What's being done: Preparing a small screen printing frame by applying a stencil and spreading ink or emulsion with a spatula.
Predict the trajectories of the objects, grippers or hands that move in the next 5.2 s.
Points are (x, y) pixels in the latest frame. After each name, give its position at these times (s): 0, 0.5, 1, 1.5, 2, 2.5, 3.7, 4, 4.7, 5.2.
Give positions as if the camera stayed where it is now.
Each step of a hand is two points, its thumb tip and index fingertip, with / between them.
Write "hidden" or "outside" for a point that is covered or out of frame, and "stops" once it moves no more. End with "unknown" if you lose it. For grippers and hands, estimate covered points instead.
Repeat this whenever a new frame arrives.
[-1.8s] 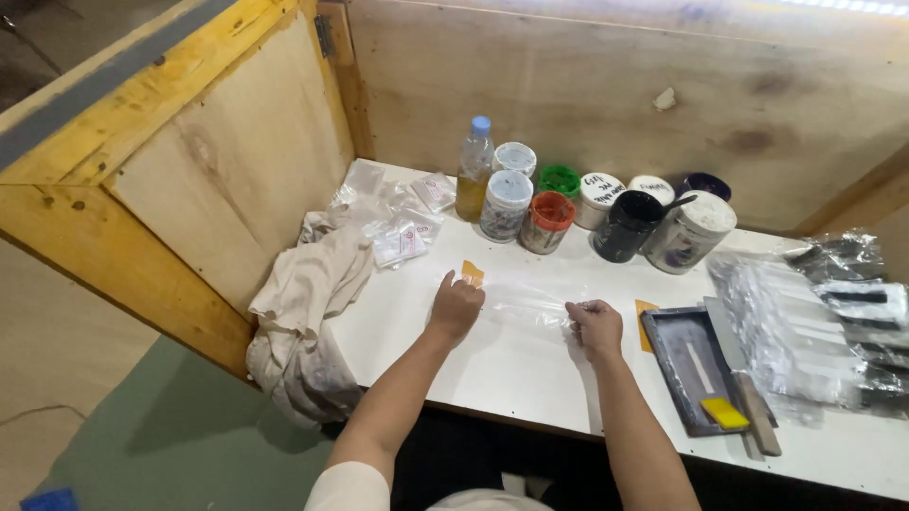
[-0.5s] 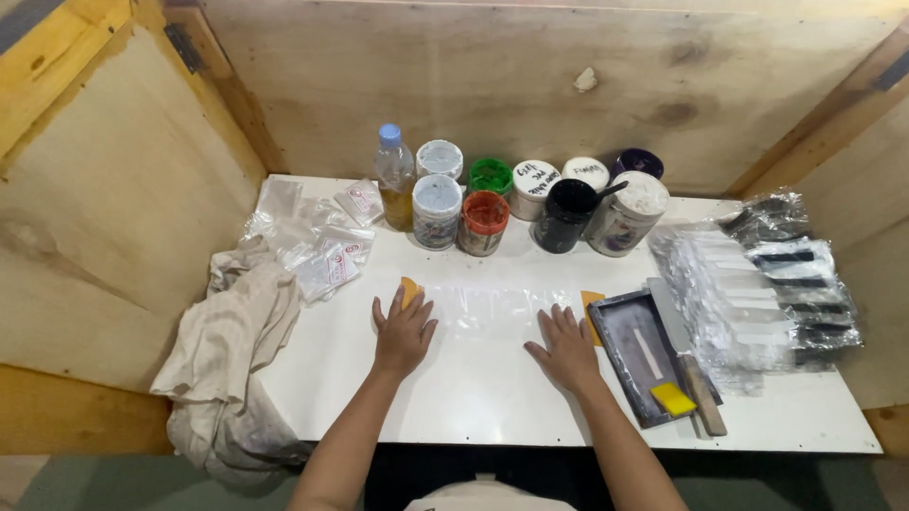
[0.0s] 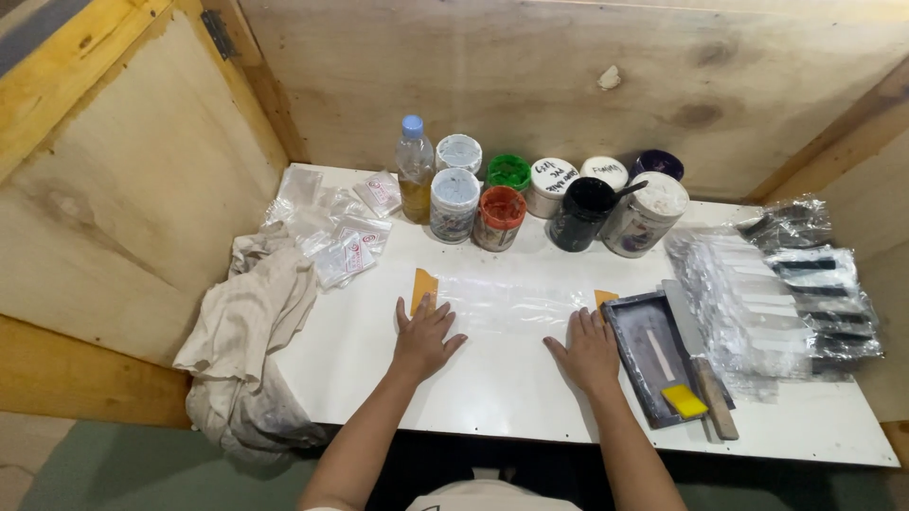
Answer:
metal spatula with wooden handle: (699, 358) (699, 358) (699, 358) (699, 358) (697, 350) (699, 331) (610, 285) stops
jar of red-orange ink: (498, 217) (498, 217) (498, 217) (498, 217) (498, 217) (498, 217) (498, 217) (498, 213) (492, 255) (491, 250)
left hand: (466, 334)/(454, 317) (468, 336)/(457, 319) (481, 317)/(470, 293) (453, 290)/(459, 280) (516, 316)/(510, 314) (511, 293)/(500, 276) (421, 237)/(403, 215) (437, 249)/(436, 233) (484, 284)/(467, 231) (489, 287)/(469, 229)
right hand: (545, 336)/(576, 315) (540, 344)/(565, 321) (536, 317)/(557, 296) (606, 348)/(624, 337) (699, 381)/(715, 378) (707, 364)/(719, 356) (492, 246)/(533, 205) (474, 233)/(514, 196) (477, 270)/(518, 226) (478, 278)/(514, 232)

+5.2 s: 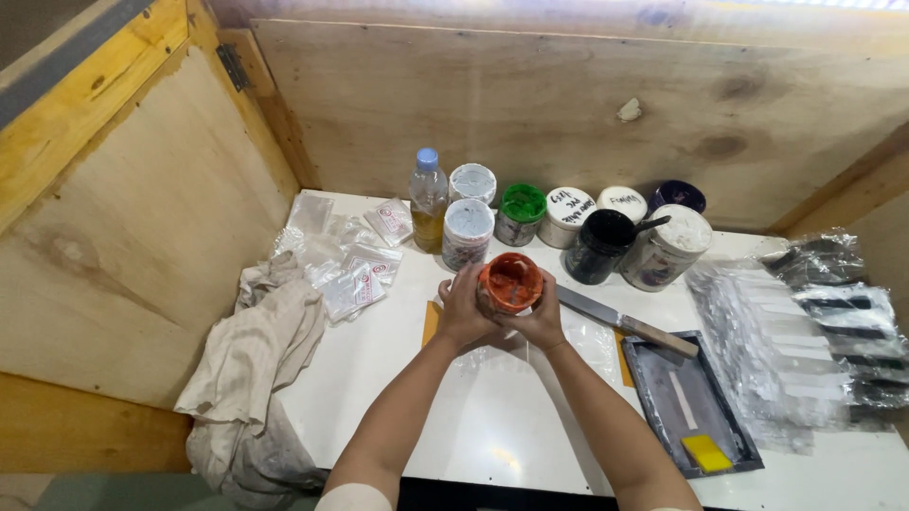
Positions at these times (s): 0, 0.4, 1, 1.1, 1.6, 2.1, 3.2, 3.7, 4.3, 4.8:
small screen printing frame: (685, 403) (685, 403) (688, 406) (686, 406) (751, 429) (853, 402) (482, 368) (463, 348) (450, 342) (447, 338)
jar of red-orange ink: (510, 285) (523, 254) stops
left hand: (507, 324)/(487, 264) (489, 296)/(481, 278) (520, 324)/(517, 318) (542, 345)/(539, 336) (567, 391)/(566, 380) (563, 389)/(563, 376) (447, 360)/(441, 345) (427, 342)/(423, 328) (414, 335)/(409, 323) (414, 331)/(410, 319)
right hand: (496, 315)/(534, 267) (499, 276)/(544, 241) (721, 373)/(731, 367) (722, 391)/(738, 385) (801, 432)/(807, 419) (890, 427)/(907, 408) (515, 372)/(527, 357) (494, 359)/(506, 342) (480, 364)/(492, 340) (478, 369)/(481, 349)

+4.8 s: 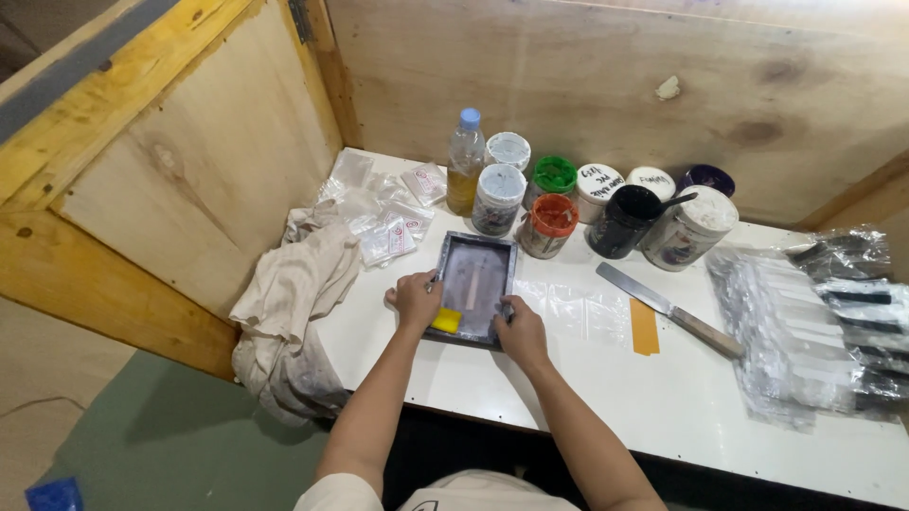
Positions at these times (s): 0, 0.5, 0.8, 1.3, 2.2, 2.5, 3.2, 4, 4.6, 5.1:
yellow squeegee: (446, 319) (446, 319) (446, 319) (446, 319) (459, 305) (493, 296) (464, 281) (477, 291) (462, 285) (457, 277)
metal spatula with wooden handle: (670, 309) (670, 309) (670, 309) (670, 309) (670, 309) (670, 309) (664, 303) (642, 217) (611, 206) (609, 214)
left hand: (440, 284)/(436, 274) (444, 286)/(441, 276) (444, 286)/(442, 277) (443, 289)/(440, 279) (446, 286)/(444, 282) (488, 301)/(484, 301) (463, 282)/(455, 272) (476, 297)/(473, 287) (460, 287)/(458, 285) (456, 277)/(449, 269)
right hand: (498, 319)/(502, 302) (504, 322)/(507, 304) (505, 321)/(507, 304) (503, 323)/(508, 308) (468, 299)/(467, 298) (568, 299)/(568, 290) (701, 341)/(715, 323) (688, 219)/(696, 225) (640, 190)/(646, 201) (651, 203)/(658, 208)

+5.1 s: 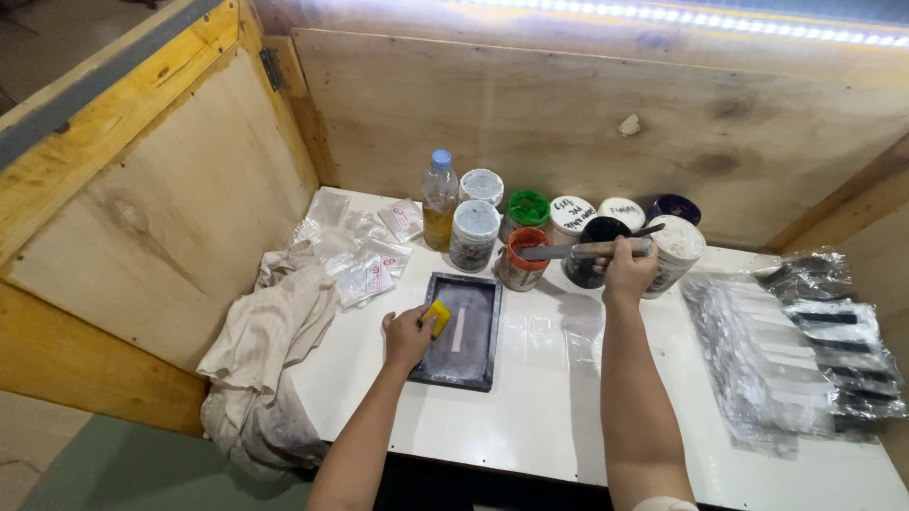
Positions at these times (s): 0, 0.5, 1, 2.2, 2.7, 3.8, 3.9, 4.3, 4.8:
metal spatula with wooden handle: (582, 250) (590, 250) (587, 246) (586, 248) (574, 251) (578, 252) (585, 255) (611, 264) (546, 314)
left hand: (436, 316)/(429, 308) (435, 314)/(429, 307) (432, 315)/(428, 307) (433, 315)/(428, 306) (434, 314)/(429, 306) (436, 296)/(436, 292) (436, 293)/(437, 290) (417, 300)/(422, 303) (426, 312)/(424, 307)
right hand: (621, 238)/(629, 243) (638, 243)/(652, 243) (622, 229)/(630, 237) (625, 231)/(636, 242) (616, 242)/(626, 246) (626, 247)/(636, 251) (634, 253)/(644, 256) (671, 275)/(675, 278) (602, 322)/(609, 310)

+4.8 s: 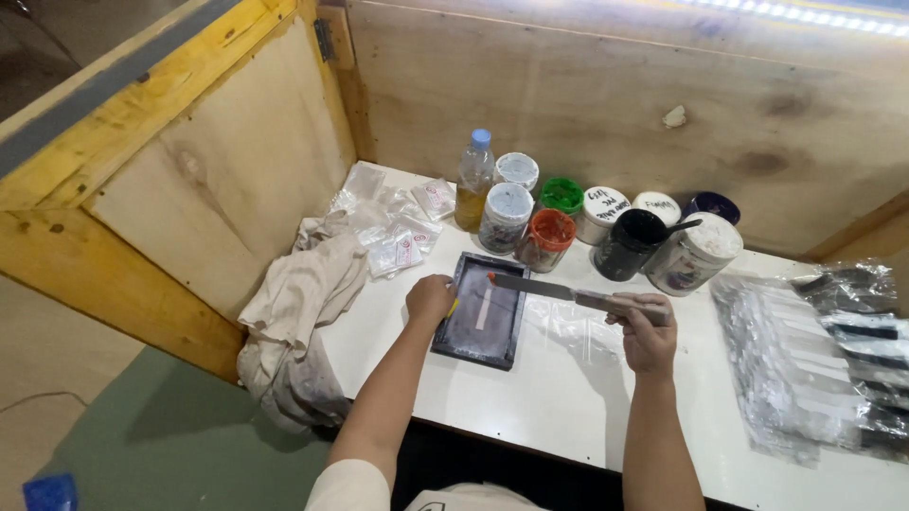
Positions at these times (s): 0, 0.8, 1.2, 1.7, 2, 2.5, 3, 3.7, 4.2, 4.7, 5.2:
yellow squeegee: (453, 307) (448, 320) (445, 328) (446, 328) (451, 325) stops
left hand: (454, 287)/(451, 283) (454, 293)/(449, 282) (465, 328)/(451, 287) (466, 331)/(452, 294) (468, 320)/(452, 294) (463, 319)/(452, 292) (456, 299)/(449, 287) (451, 294)/(452, 286) stops
right hand: (630, 309)/(638, 298) (595, 314)/(610, 309) (599, 316)/(613, 309) (602, 315)/(615, 308) (613, 314)/(610, 303) (599, 329)/(601, 319) (595, 329)/(594, 315) (600, 334)/(597, 324) (607, 329)/(606, 319) (603, 327)/(603, 318) (594, 325)/(593, 316)

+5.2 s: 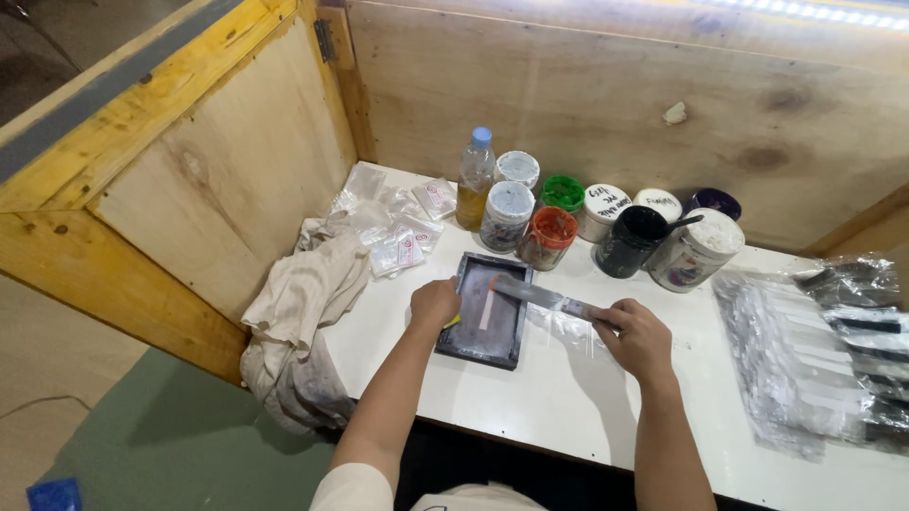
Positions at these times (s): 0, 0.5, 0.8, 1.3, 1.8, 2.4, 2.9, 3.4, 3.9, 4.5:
yellow squeegee: (453, 321) (453, 320) (452, 320) (452, 321) (453, 319) (449, 322) (444, 318) (466, 304) (490, 299) (553, 309)
metal spatula with wooden handle: (562, 302) (559, 300) (575, 302) (579, 304) (583, 307) (604, 239) (586, 241) (581, 247) stops
left hand: (451, 296)/(453, 284) (450, 297)/(453, 283) (450, 297)/(452, 283) (450, 297)/(452, 283) (450, 297)/(452, 282) (459, 296)/(441, 276) (443, 291)/(435, 276) (461, 285)/(459, 270) (482, 284)/(477, 272) (462, 308)/(451, 293)
right hand: (595, 324)/(594, 315) (592, 319)/(590, 313) (613, 325)/(612, 315) (615, 323)/(616, 313) (633, 321)/(624, 324) (639, 242)/(644, 242) (607, 252)/(609, 246) (600, 261)/(599, 250) (511, 302)/(524, 278) (554, 312)/(551, 290)

